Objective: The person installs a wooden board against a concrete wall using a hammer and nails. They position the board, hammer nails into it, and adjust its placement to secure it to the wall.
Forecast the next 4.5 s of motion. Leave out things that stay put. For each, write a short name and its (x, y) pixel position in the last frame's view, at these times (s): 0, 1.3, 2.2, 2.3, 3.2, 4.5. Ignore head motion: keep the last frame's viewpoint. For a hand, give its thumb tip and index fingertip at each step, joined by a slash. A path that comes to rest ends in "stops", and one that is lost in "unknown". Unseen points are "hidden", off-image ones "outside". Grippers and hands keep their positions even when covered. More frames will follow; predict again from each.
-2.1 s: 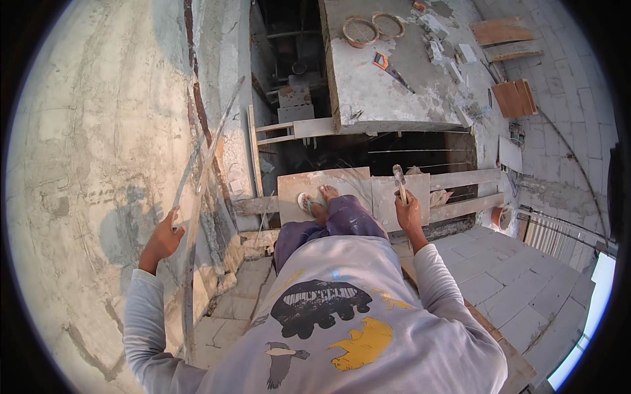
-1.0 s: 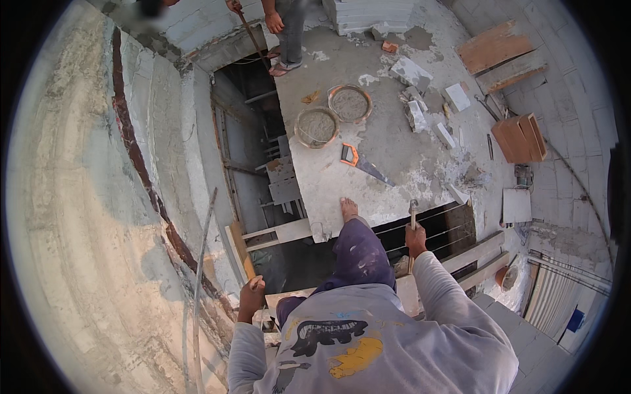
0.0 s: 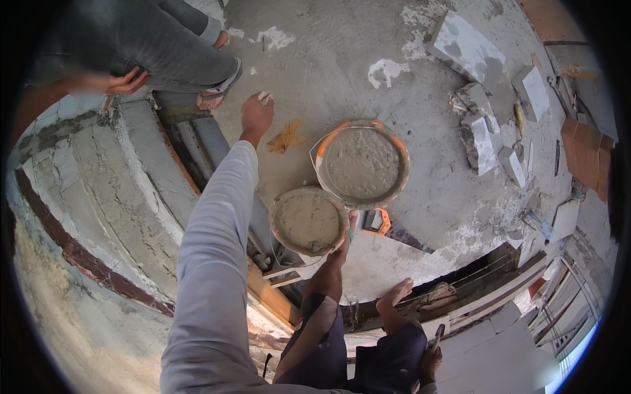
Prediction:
claw hammer with wooden handle: (436, 341) (382, 376) (311, 382) (300, 372) (308, 386) outside
left hand: (269, 99)/(266, 94) (262, 146)/(272, 138) (470, 387)/(474, 376) outside/(461, 386) outside outside
right hand: (429, 344)/(428, 344) (373, 382)/(373, 380) (311, 384)/(306, 377) (304, 375)/(299, 366) (315, 391)/(316, 384) outside

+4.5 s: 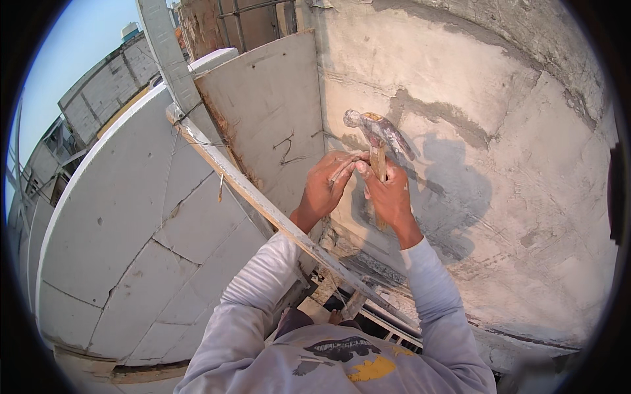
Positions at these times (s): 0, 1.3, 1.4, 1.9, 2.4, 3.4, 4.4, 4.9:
claw hammer with wooden handle: (378, 156) (347, 71) (346, 71) (347, 64) (346, 62) (332, 64) (345, 102) (347, 86)
small metal nail: (353, 161) (322, 65) (320, 65) (322, 65) (325, 67) (322, 66) stops
left hand: (352, 166)/(356, 155) (320, 69)/(323, 71) (320, 70)/(322, 71) (320, 71)/(322, 69) (321, 72)/(326, 72) (319, 72)/(327, 71) (312, 69)/(319, 66) (312, 69)/(318, 65)
right hand: (360, 164)/(360, 161) (343, 69)/(341, 76) (341, 69)/(339, 77) (343, 63)/(344, 71) (336, 61)/(334, 70) (324, 61)/(318, 67) (363, 105)/(342, 88) (366, 94)/(346, 81)

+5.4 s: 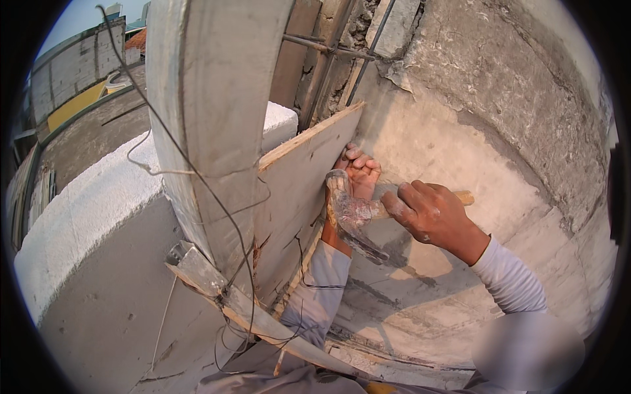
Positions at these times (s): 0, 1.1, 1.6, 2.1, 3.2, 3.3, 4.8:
claw hammer with wooden handle: (379, 209) (369, 221) (378, 199) (387, 184) (385, 184) (381, 197) (339, 276)
small metal nail: (349, 147) hidden hidden hidden hidden hidden (358, 156)
left hand: (340, 152)/(349, 143) (339, 158)/(348, 134) (352, 163)/(354, 136) (351, 161)/(355, 136) (348, 161)/(358, 135) (349, 159)/(359, 134) (338, 268)/(334, 250)
right hand: (402, 205)/(389, 188) (395, 205)/(375, 189) (403, 204)/(388, 189) (410, 192)/(398, 178) (410, 189)/(402, 177) (408, 195)/(399, 183) (380, 210)/(372, 186)

